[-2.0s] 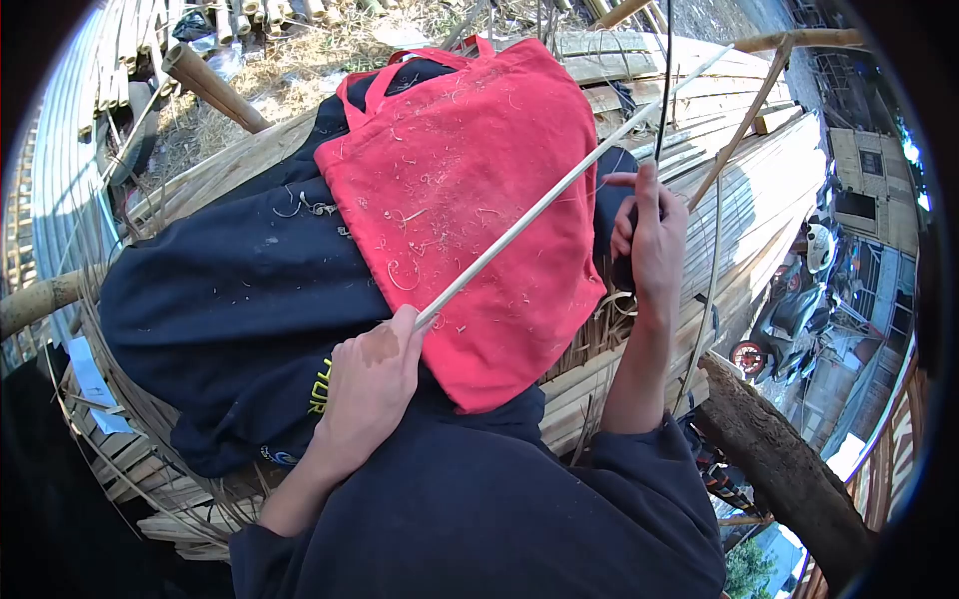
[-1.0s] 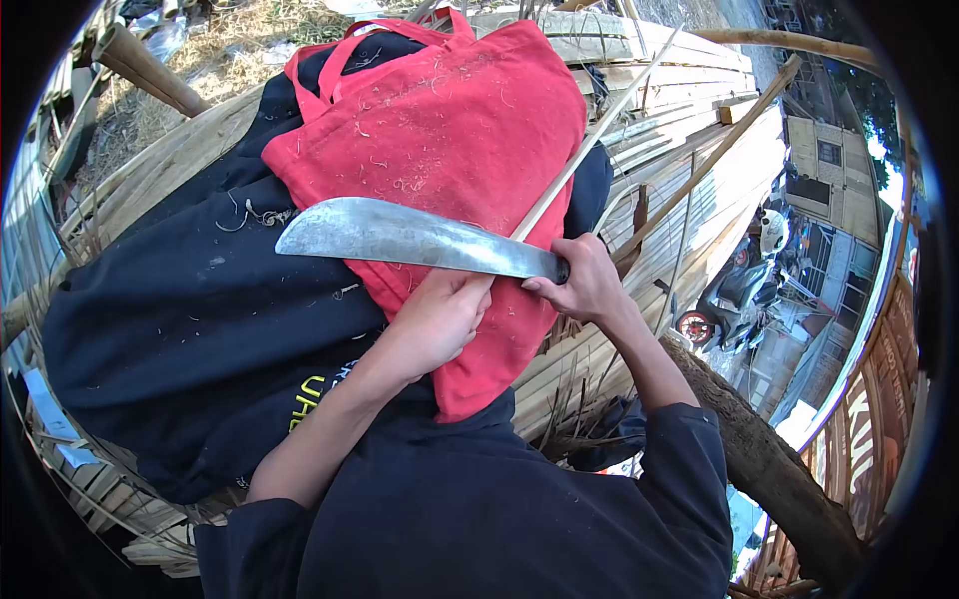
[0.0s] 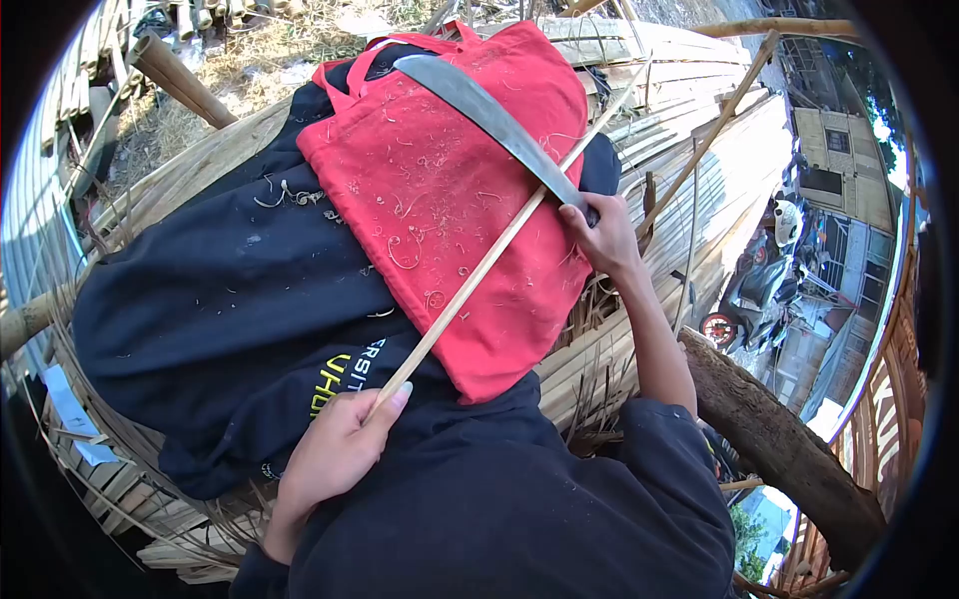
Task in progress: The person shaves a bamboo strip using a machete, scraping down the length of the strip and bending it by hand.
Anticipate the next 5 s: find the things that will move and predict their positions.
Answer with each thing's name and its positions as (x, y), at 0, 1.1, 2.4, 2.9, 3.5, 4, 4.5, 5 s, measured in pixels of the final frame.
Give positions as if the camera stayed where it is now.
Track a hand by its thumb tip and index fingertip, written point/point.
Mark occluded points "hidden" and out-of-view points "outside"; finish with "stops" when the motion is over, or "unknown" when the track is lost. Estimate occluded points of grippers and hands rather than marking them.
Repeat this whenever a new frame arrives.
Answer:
thin bamboo strip: (506, 237) (543, 184) (516, 211) (388, 288) (602, 158) (463, 268) (422, 320) (322, 296)
machete with black handle: (502, 130) (441, 189) (501, 139) (538, 98) (459, 193) (525, 117) (630, 101) (697, 77)
left hand: (400, 391)/(380, 437) (444, 300)/(419, 317) (390, 374)/(373, 390) (223, 535)/(225, 553) (495, 247)/(478, 288) (298, 475)/(289, 511) (223, 553)/(240, 573) (99, 498)/(75, 485)
right hand: (553, 208)/(577, 218) (528, 239)/(569, 234) (555, 207)/(582, 232) (564, 186)/(572, 225) (535, 258)/(576, 257) (571, 188)/(592, 211) (604, 128)/(591, 172) (619, 129)/(619, 163)

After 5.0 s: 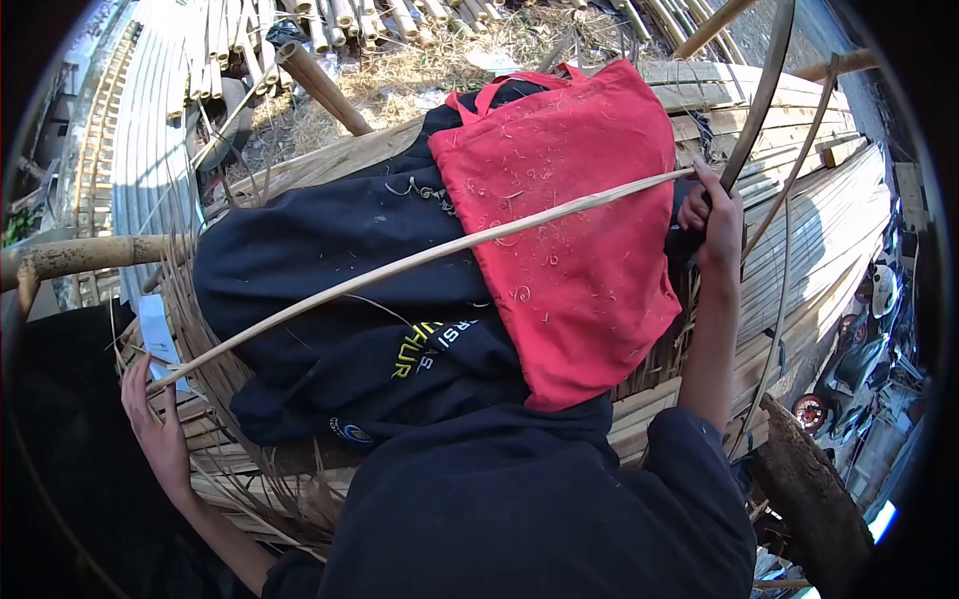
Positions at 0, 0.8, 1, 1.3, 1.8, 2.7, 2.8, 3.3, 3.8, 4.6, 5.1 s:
thin bamboo strip: (427, 256) (342, 50) (471, 6) (646, 152) (642, 227) (566, 242) (545, 269) (613, 184) (635, 195) (633, 201) (610, 225)
machete with black handle: (761, 105) (747, 188) (762, 175) (754, 148) (798, 155) (726, 132) (740, 140) (604, 139) (548, 218) (538, 210) (533, 244)
left hand: (162, 385)/(144, 366) (368, 30)/(399, 27) (471, 56)/(462, 57) (575, 213)/(566, 195) (498, 322)/(493, 294) (377, 344)/(368, 361) (300, 368)/(299, 386) (529, 268)/(517, 292) (562, 268)/(547, 293) (566, 265)/(545, 310) (504, 326)/(480, 370)
right hand: (699, 160)/(700, 193) (729, 253)/(693, 285) (723, 252)/(699, 291) (695, 241)/(682, 266) (724, 161)/(715, 179) (675, 231)/(673, 183) (684, 228)/(669, 178) (643, 243)/(671, 257) (623, 269)/(667, 263) (618, 269)/(661, 261) (615, 281)/(659, 263)

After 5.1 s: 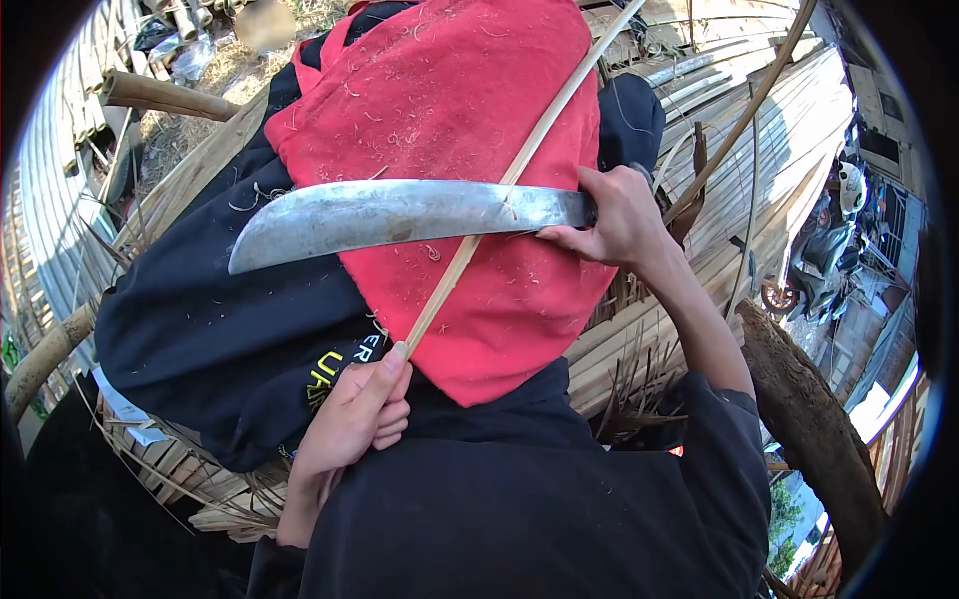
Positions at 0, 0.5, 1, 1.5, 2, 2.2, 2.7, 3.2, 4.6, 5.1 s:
thin bamboo strip: (514, 172) (500, 184) (549, 118) (472, 198) (360, 279) (377, 281) (558, 136) (589, 111) (500, 205) (408, 316)
machete with black handle: (420, 211) (426, 159) (423, 185) (432, 154) outside outside (451, 117) (425, 158) (466, 105) (526, 45)
left hand: (394, 347)/(382, 404) (355, 392)/(362, 419) (457, 263)/(458, 308) (351, 407)/(347, 421) (252, 527)/(258, 547) (256, 515)/(261, 536) (474, 235)/(450, 267) (485, 230)/(470, 288) (414, 311)/(387, 369) (288, 515)/(286, 543)
right hand: (536, 237)/(594, 202) (538, 223)/(592, 202) (532, 228)/(592, 202) (540, 212)/(596, 191) (605, 79)/(624, 129) (623, 78)/(629, 144) (546, 202)/(597, 215) (537, 217)/(594, 206) (553, 184)/(597, 181) (591, 141)/(617, 162)

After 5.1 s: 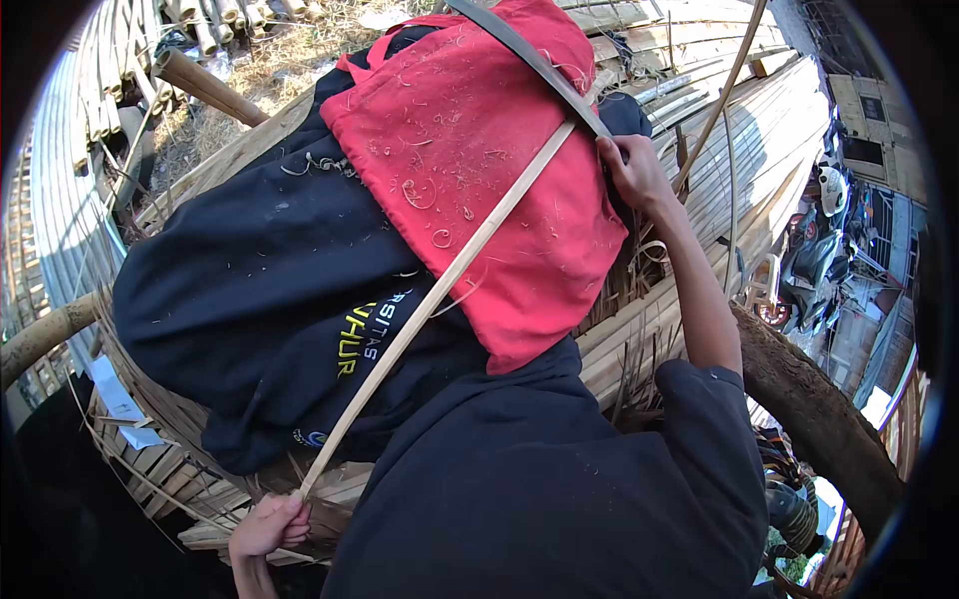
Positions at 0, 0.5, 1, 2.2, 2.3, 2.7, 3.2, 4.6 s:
thin bamboo strip: (437, 292) (559, 146) (550, 137) (386, 299) (379, 322) (400, 315) (345, 316) (476, 260)
machete with black handle: (539, 64) (484, 125) (473, 133) (525, 95) (516, 109) (544, 36) (517, 41) (556, 36)
left hand: (303, 495)/(297, 529) (445, 281)/(440, 323) (456, 253)/(432, 307) (277, 418)/(290, 448) (310, 409)/(316, 433) (330, 402)/(337, 429) (317, 383)/(330, 413) (344, 413)/(339, 434)
right hand: (593, 137)/(613, 160) (562, 180)/(603, 180) (556, 181)/(591, 174) (580, 165)/(593, 165) (577, 172)/(599, 167) (587, 152)/(608, 162) (540, 149)/(564, 148) (587, 123)/(611, 148)

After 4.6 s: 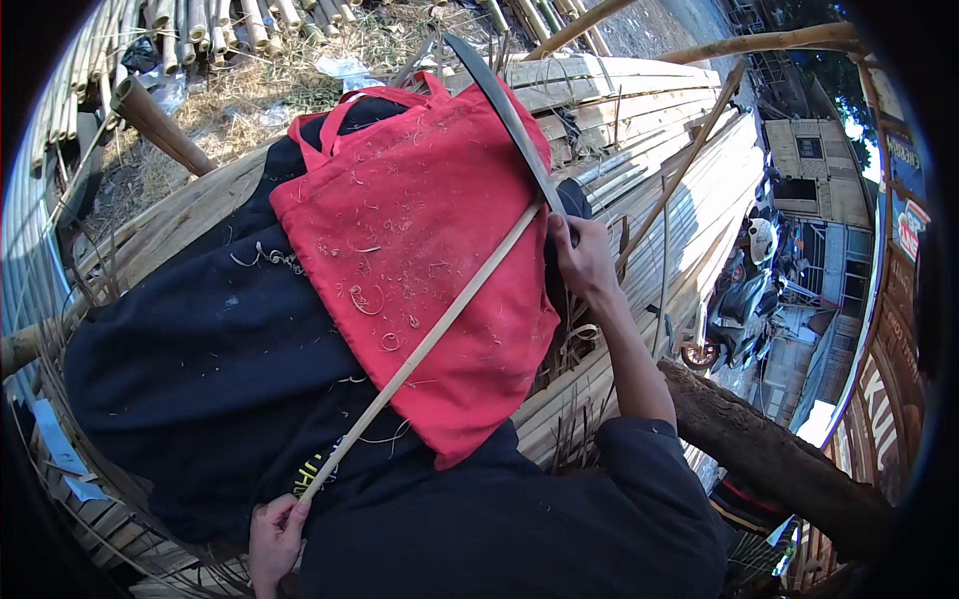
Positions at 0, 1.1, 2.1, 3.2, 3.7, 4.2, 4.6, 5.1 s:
thin bamboo strip: (420, 352) (433, 327) (448, 270) (538, 200) (501, 235) (448, 302) (396, 379) (467, 289)
machete with black handle: (517, 132) (450, 195) (490, 170) (414, 238) (398, 284) (405, 285) (524, 138) (465, 184)
left hand: (302, 499)/(298, 518) (303, 491)/(300, 512) (369, 415)/(361, 407) (483, 289)/(488, 285) (428, 351)/(404, 391) (340, 492)/(321, 524) (289, 598)/outside (368, 429)/(362, 435)
right hand: (537, 228)/(554, 246) (520, 261)/(556, 271) (523, 251)/(541, 266) (493, 300)/(534, 288) (490, 311)/(535, 288) (495, 313)/(540, 290) (557, 213)/(573, 259) (515, 264)/(546, 293)

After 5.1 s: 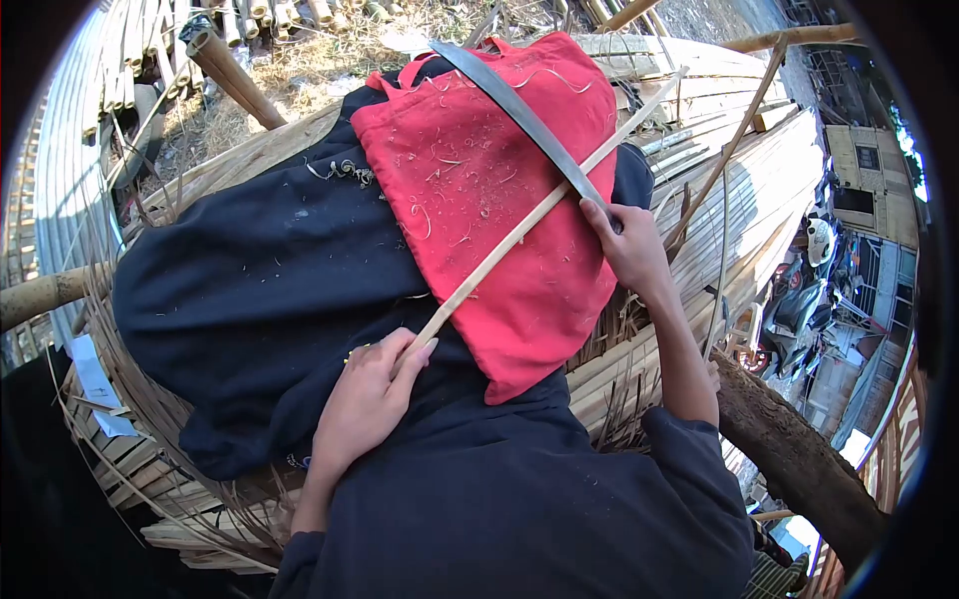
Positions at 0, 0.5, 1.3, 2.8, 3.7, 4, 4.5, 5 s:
thin bamboo strip: (536, 216) (518, 227) (589, 176) (583, 188) (580, 140) (585, 139) (534, 206) (496, 249)
machete with black handle: (535, 127) (561, 141) (470, 235) (498, 197) (491, 166) (481, 163) (475, 160) (534, 103)
left hand: (424, 348)/(417, 358) (401, 351)/(385, 366) (532, 250)/(510, 290) (513, 277)/(494, 295) (501, 217)/(481, 252) (531, 206)/(510, 254) (459, 295)/(435, 345) (342, 459)/(328, 498)
right hand: (582, 202)/(610, 239) (584, 203)/(603, 240) (558, 271)/(604, 259) (571, 255)/(610, 258) (569, 222)/(615, 225) (562, 219)/(612, 219) (559, 217)/(603, 216) (592, 175)/(621, 192)

